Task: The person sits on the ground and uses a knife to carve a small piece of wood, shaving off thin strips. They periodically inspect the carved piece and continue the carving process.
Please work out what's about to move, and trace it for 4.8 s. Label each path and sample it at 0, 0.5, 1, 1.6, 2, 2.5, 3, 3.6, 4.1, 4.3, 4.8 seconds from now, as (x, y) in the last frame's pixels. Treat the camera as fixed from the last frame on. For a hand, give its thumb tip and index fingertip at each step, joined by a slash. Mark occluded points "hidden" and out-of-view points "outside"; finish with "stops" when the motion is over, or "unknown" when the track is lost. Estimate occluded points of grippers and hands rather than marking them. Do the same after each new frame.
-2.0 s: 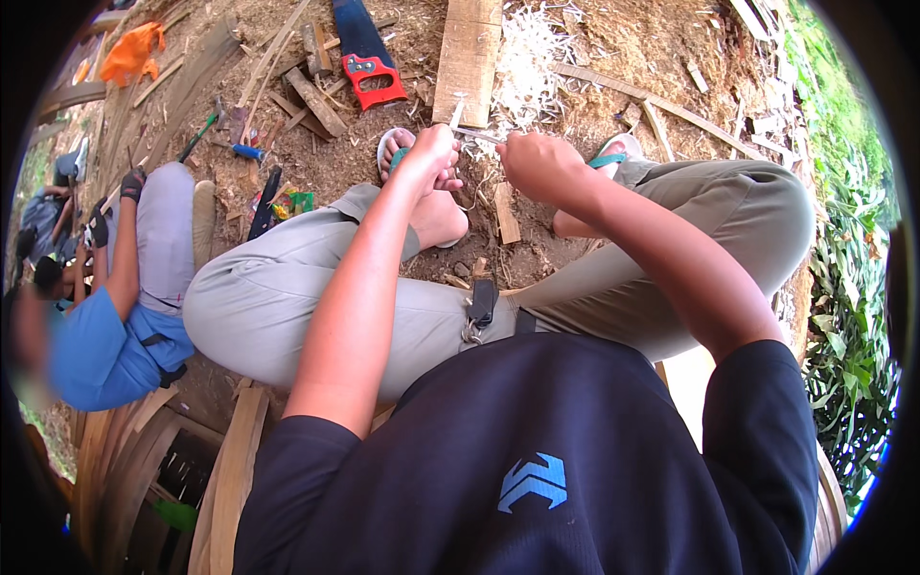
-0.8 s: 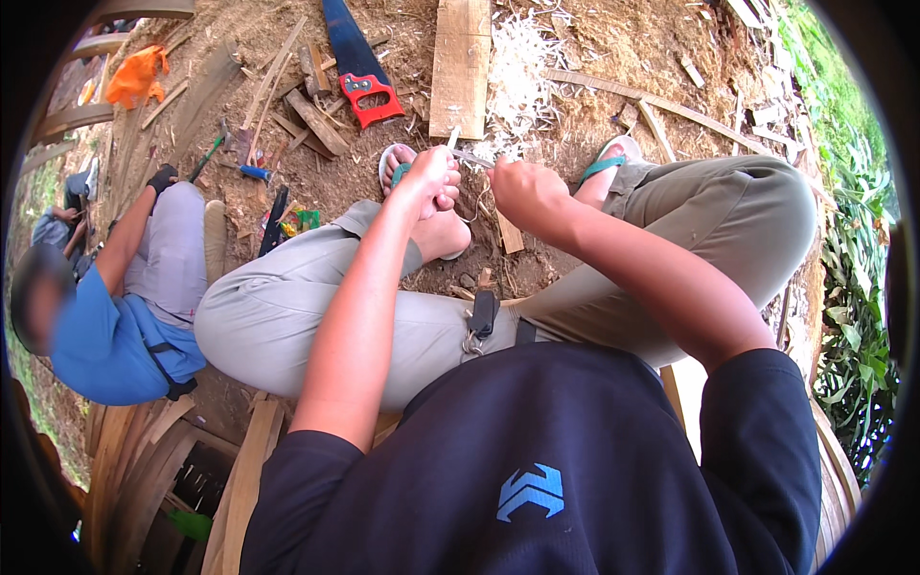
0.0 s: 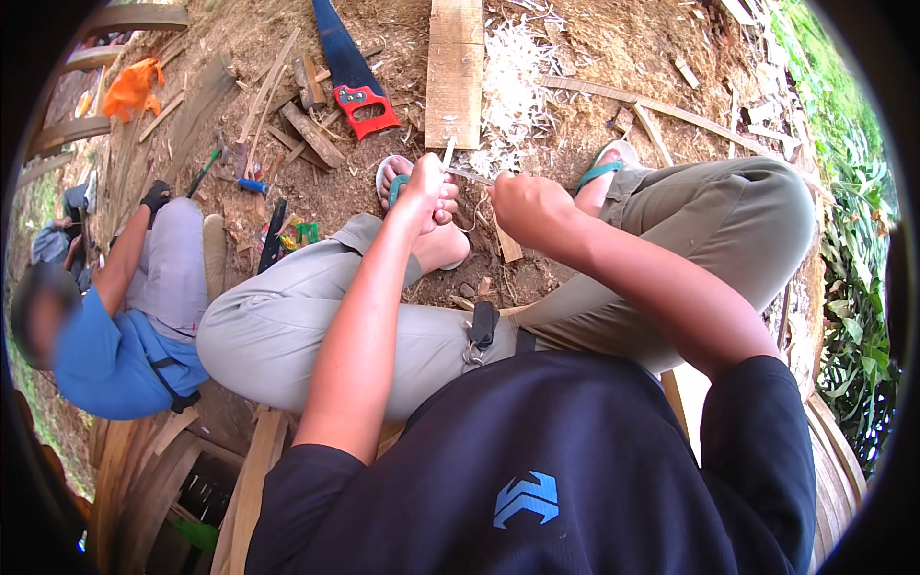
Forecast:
curved carving knife: (482, 180) (472, 168) (478, 175) (459, 141) (464, 170) (471, 156) (466, 171) (465, 147) (476, 165) (478, 155) (486, 164)
left hand: (446, 168)/(441, 178) (447, 170)/(449, 179) (448, 172)/(444, 180) (449, 168)/(447, 175) (445, 166)/(440, 173) (448, 167)/(451, 175) (445, 163)/(448, 174) (450, 170)/(451, 175) (450, 167)/(453, 175) (451, 164)/(457, 174) (463, 158)/(481, 185)
right hand: (499, 198)/(512, 198) (498, 199)/(503, 185) (506, 212)/(510, 203) (482, 170)/(485, 162) (488, 203)/(491, 197) (489, 181)/(494, 174) (490, 201)/(494, 194) (486, 179)/(490, 166) (498, 190)/(503, 190) (496, 175)/(504, 179) (497, 172)/(520, 182)

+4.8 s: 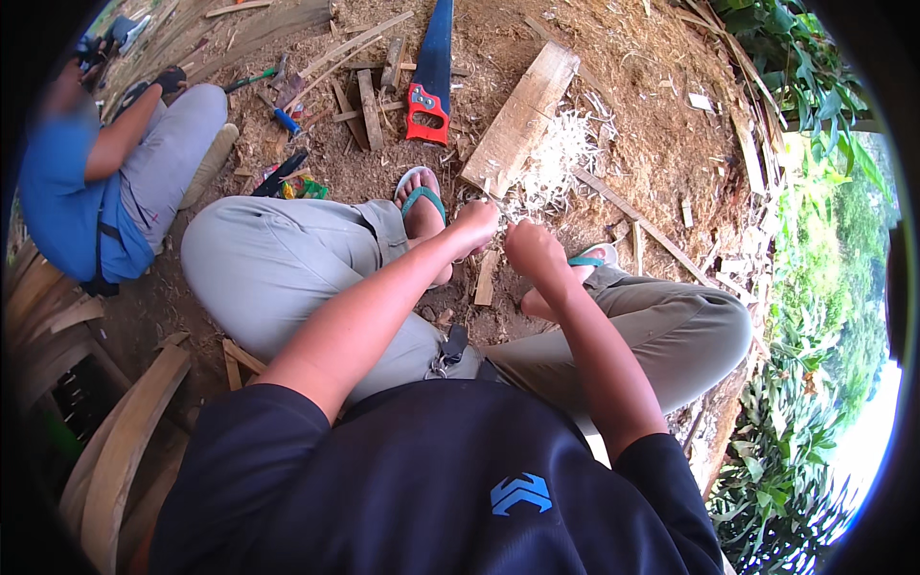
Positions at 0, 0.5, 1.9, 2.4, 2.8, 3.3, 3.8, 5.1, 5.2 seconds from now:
curved carving knife: (505, 214) (504, 205) (517, 212) (513, 206) (521, 202) (516, 214) (512, 210) (517, 187) (514, 188)
left hand: (491, 201)/(493, 230) (497, 203)/(498, 230) (496, 211)/(497, 237) (493, 226)/(485, 239) (492, 227)/(492, 237) (489, 208)/(488, 233) (476, 202)/(482, 226) stops
right hand: (511, 225)/(523, 241) (506, 214)/(516, 224) (528, 214)/(539, 229) (524, 216)/(537, 228) (532, 209)/(545, 220) (527, 224)/(542, 235) (527, 220)/(541, 234) (530, 203)/(540, 217) (525, 203)/(536, 216)

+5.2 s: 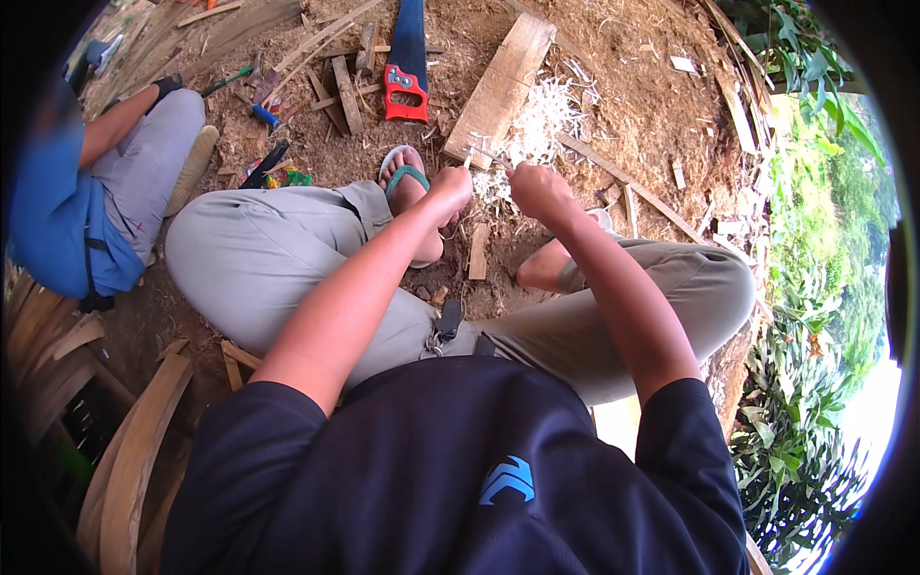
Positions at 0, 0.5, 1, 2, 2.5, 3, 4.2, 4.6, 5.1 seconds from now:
curved carving knife: (499, 160) (490, 158) (495, 162) (492, 160) (495, 156) (520, 170) (493, 162) (490, 180) (503, 162)
right hand: (511, 173)/(524, 186) (503, 170)/(515, 181) (505, 172)/(516, 189) (509, 175)/(516, 183) (506, 168)/(516, 179) (542, 189)/(542, 193) (506, 185)/(514, 183) (511, 203)/(517, 202) (522, 187)/(528, 185)

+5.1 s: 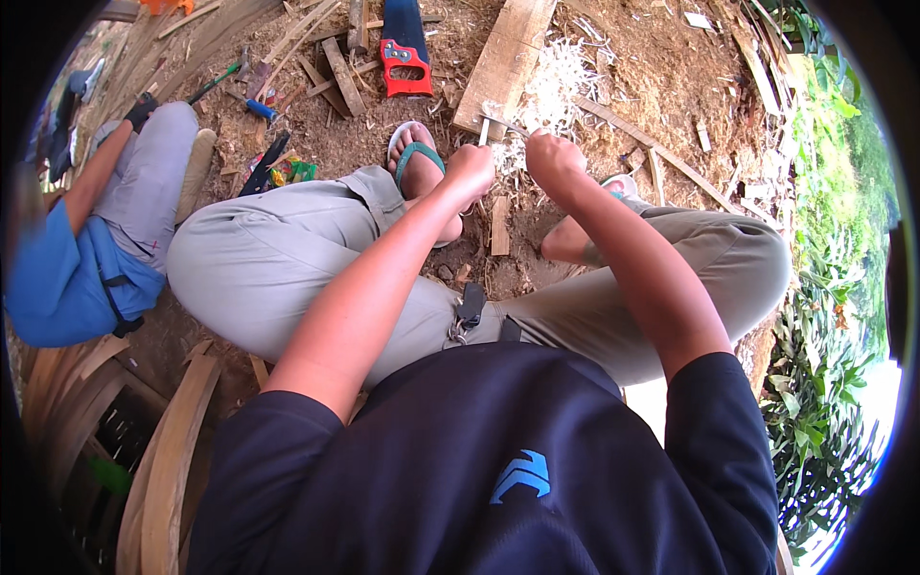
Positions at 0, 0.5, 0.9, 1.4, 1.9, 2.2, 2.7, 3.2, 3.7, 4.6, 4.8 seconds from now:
curved carving knife: (516, 129) (518, 155) (512, 140) (511, 148) (504, 128) (507, 140) (510, 128) (529, 142) (508, 148) (510, 147) (500, 141)
right hand: (540, 155)/(545, 152) (531, 170)/(546, 178) (533, 166)/(539, 161) (533, 171)/(541, 171) (525, 154)/(530, 145) (530, 161)/(534, 157) (530, 151)/(537, 147) (549, 162)/(558, 172) (531, 171)/(537, 167) (533, 171)/(539, 166) (525, 164)/(531, 158)

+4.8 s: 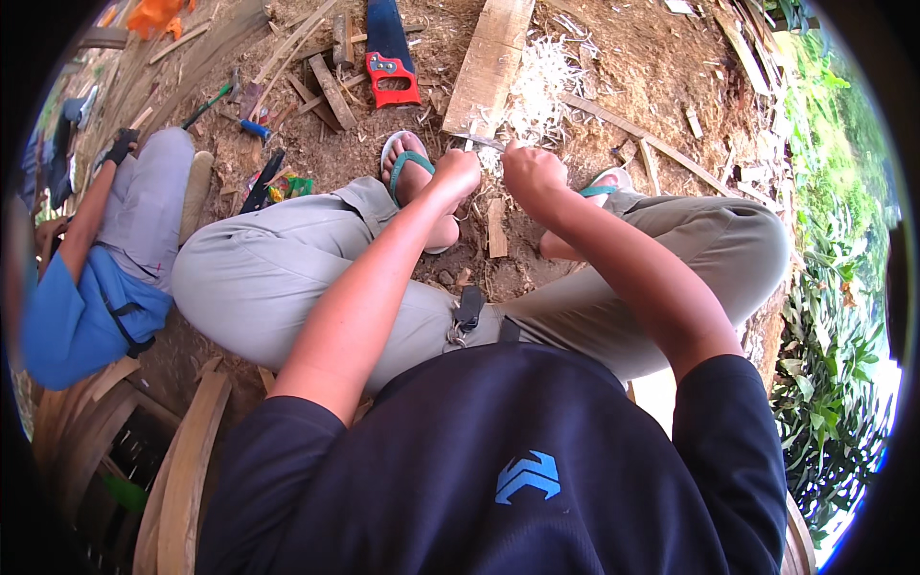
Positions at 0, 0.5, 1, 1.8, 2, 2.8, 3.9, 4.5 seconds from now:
curved carving knife: (492, 144) (501, 144) (495, 158) (591, 43) (590, 35) (608, 30) (612, 36) (590, 37)
thin pale wooden stick: (469, 141) (472, 138) (469, 139) (511, 107) (515, 104) (530, 85) (528, 85) (527, 98)
left hand: (471, 166)/(472, 183) (478, 162)/(478, 173) (471, 161)/(468, 178) (508, 125)/(520, 128) (508, 127)/(519, 128) (503, 105)/(517, 125) (498, 113)/(513, 123) (512, 116)/(519, 136)
right hand: (517, 165)/(523, 158) (523, 165)/(531, 168) (524, 179)/(529, 175) (553, 70)/(574, 94) (551, 64)/(574, 67) (574, 44)/(588, 50) (578, 44)/(594, 51) (557, 61)/(574, 60)

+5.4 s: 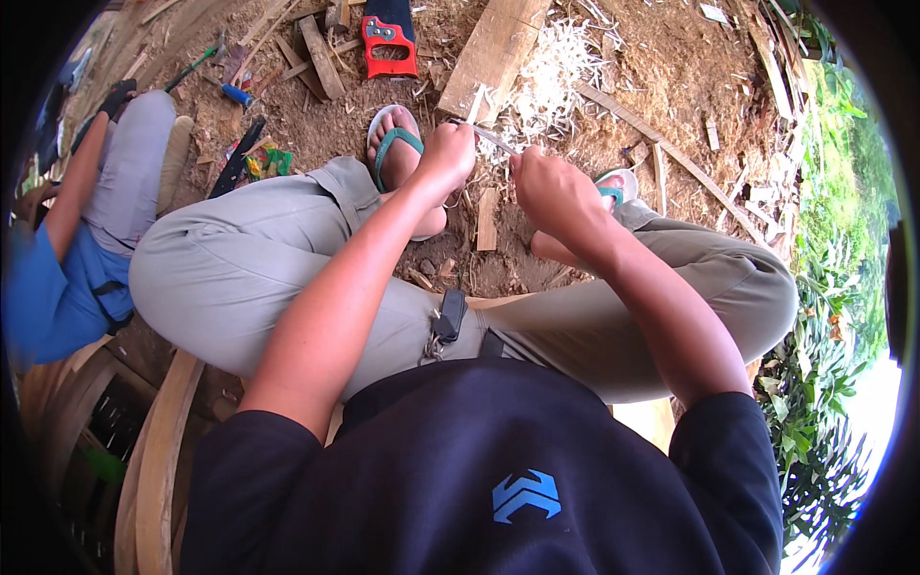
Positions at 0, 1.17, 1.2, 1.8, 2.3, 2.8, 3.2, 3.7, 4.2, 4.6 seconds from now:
curved carving knife: (500, 144) (496, 139) (495, 140) (492, 143) (499, 150) (478, 129) (484, 135) (510, 102) (496, 141) (487, 141)
left hand: (465, 127)/(467, 147) (465, 139)/(468, 144) (466, 140)/(468, 144) (470, 142)/(472, 149) (466, 143)/(471, 150) (461, 143)/(466, 151) (451, 139)/(455, 148) (469, 146)/(477, 157) (459, 135)/(467, 143) (448, 134)/(454, 141)
right hand: (513, 163)/(536, 174) (511, 161)/(528, 170) (511, 161)/(528, 169) (504, 162)/(525, 171) (520, 177)/(530, 177) (500, 154)/(504, 150) (505, 168)/(510, 157) (528, 136)/(530, 133) (513, 162)/(526, 171) (512, 201)/(511, 174)

